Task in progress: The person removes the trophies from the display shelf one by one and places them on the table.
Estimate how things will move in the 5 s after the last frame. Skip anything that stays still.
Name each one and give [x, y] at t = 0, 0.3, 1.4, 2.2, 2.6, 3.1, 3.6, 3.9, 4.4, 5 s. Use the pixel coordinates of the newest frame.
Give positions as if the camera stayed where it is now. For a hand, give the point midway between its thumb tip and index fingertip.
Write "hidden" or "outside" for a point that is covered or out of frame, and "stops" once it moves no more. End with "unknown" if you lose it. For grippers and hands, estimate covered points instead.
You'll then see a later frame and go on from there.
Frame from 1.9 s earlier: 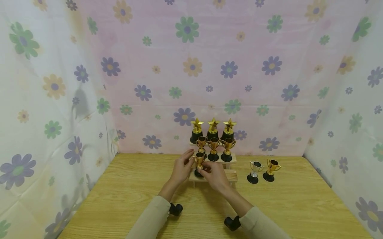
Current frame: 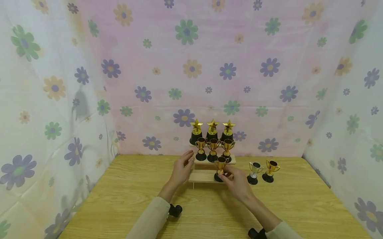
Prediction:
small gold cup trophy: [220, 169] [226, 170] [236, 172] [245, 174] [253, 176] [259, 180] [263, 182] stops
right hand: [215, 173] [220, 174] [230, 177] [240, 179] [247, 182] [254, 185] [258, 187] [258, 188] [258, 188] [264, 189]

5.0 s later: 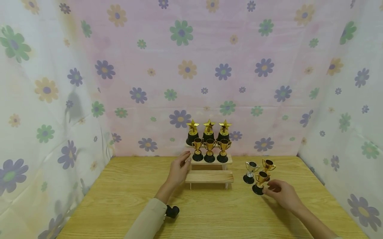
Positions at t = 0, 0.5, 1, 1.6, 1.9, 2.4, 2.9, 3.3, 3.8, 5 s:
right hand: [260, 188] [263, 190] [248, 184] [232, 169] [228, 163] [224, 157] [219, 153] [218, 155] [217, 154] [217, 159]

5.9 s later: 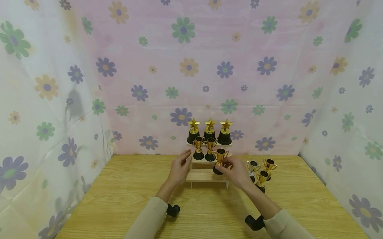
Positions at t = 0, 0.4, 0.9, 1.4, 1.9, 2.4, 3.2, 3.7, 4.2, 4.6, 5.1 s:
small bronze cup trophy: [220, 161] [215, 166] [206, 174] [198, 179] [193, 185] [189, 189] [188, 193] stops
right hand: [213, 165] [209, 171] [201, 178] [193, 183] [187, 190] [183, 193] [182, 199] [187, 195] [199, 186] [203, 177] [210, 160]

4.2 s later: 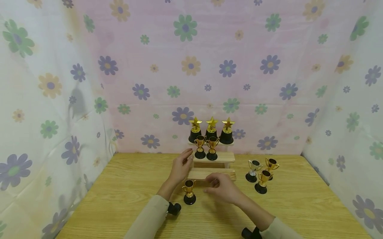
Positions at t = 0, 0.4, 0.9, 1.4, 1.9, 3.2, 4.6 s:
small bronze cup trophy: [212, 148] [212, 148] [212, 148] [212, 148] [212, 148] [213, 149] [213, 159]
right hand: [200, 185] [205, 176] [211, 159] [213, 152] [209, 150] [206, 153] [208, 163]

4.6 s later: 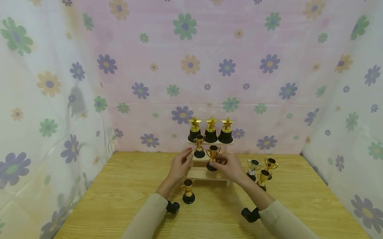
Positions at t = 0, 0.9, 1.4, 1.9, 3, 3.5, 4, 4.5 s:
small bronze cup trophy: [212, 158] [210, 169] [208, 175] [206, 179] [199, 193] [195, 199] [190, 205] [188, 207]
right hand: [207, 162] [204, 173] [202, 180] [200, 183] [194, 197] [190, 204] [186, 209] [184, 211]

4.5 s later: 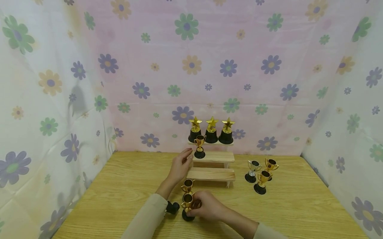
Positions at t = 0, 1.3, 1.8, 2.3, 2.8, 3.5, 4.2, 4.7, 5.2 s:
right hand: [184, 211] [191, 206] [202, 195] [214, 175] [213, 159] [202, 152] [197, 151] [194, 152] [194, 151]

